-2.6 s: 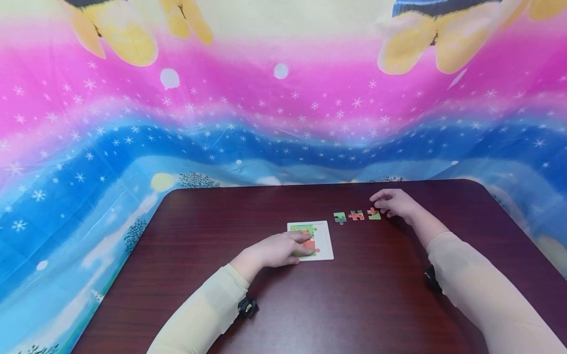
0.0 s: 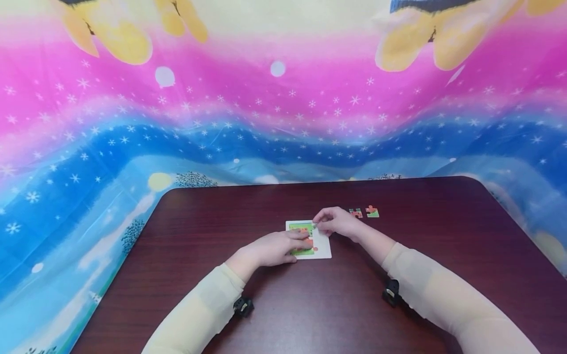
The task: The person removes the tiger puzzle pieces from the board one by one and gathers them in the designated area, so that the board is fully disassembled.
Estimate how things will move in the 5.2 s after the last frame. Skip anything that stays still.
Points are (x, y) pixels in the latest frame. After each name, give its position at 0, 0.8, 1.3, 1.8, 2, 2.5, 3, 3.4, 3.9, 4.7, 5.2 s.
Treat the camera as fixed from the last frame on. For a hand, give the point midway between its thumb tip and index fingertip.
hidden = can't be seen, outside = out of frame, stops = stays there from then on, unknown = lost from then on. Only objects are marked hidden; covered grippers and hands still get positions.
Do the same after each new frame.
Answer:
green and orange puzzle piece with two tabs: (305, 227) (305, 227) (305, 227) (305, 227) (305, 226) (305, 226) (304, 225) (304, 225) (305, 225) (305, 214) (315, 211)
right hand: (318, 226) (318, 227) (317, 228) (316, 229) (317, 228) (317, 227) (317, 227) (315, 227) (315, 225) (317, 214) (327, 211)

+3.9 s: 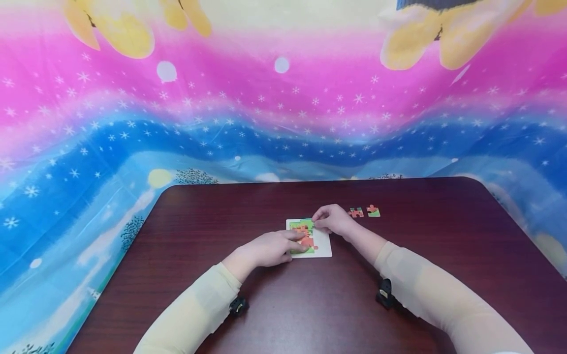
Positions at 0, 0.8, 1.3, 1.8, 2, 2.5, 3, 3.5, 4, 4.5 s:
green and orange puzzle piece with two tabs: (306, 223) (306, 213) (317, 209) (333, 215) (338, 217) (342, 227) stops
right hand: (316, 224) (318, 213) (329, 210) (345, 214) (350, 218) (353, 227) stops

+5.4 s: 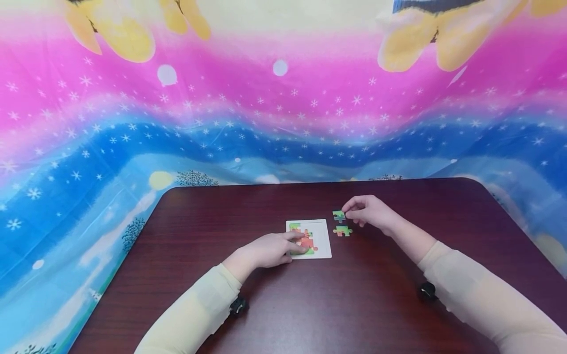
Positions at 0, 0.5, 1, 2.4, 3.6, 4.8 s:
right hand: (348, 214) (339, 213) (324, 215) (313, 230) stops

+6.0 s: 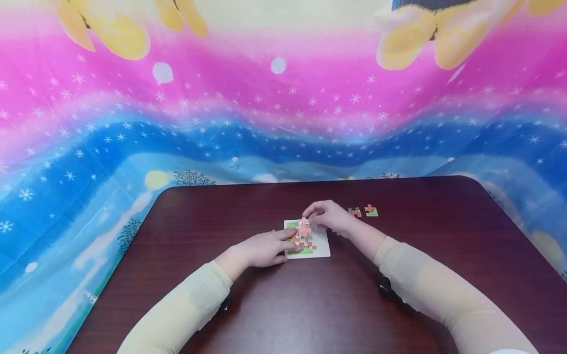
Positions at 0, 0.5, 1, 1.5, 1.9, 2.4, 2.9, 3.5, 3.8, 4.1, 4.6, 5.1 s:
orange and white puzzle piece: (304, 228) (311, 215) (331, 209) (352, 213) (361, 222) (360, 226) stops
right hand: (309, 220) (316, 208) (336, 201) (358, 205) (366, 215) (364, 219) (365, 220) (365, 220) (365, 220) (364, 218) (362, 208) (349, 209)

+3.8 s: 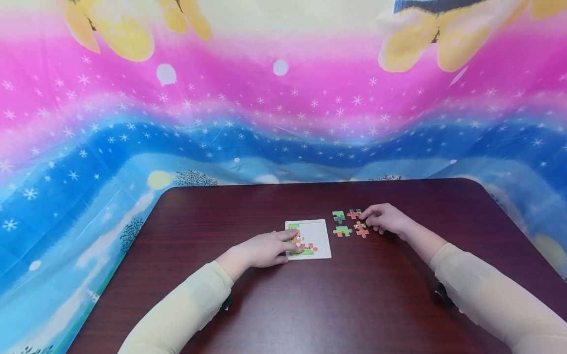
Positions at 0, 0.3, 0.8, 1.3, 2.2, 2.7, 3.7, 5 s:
right hand: (366, 221) (365, 220) (363, 210) (351, 211) (332, 220) (320, 228) (314, 241) (314, 244)

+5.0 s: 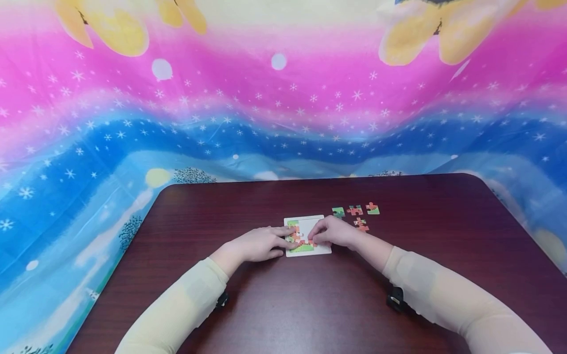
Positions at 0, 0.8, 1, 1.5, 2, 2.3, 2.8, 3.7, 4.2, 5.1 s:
puzzle piece with green base and orange tabs: (307, 246) (307, 247) (307, 246) (306, 246) (307, 246) (309, 244) (318, 235) (346, 222) (367, 218) (380, 224)
right hand: (314, 241) (314, 242) (314, 243) (315, 244) (314, 242) (315, 239) (323, 230) (352, 216) (373, 213) (385, 219)

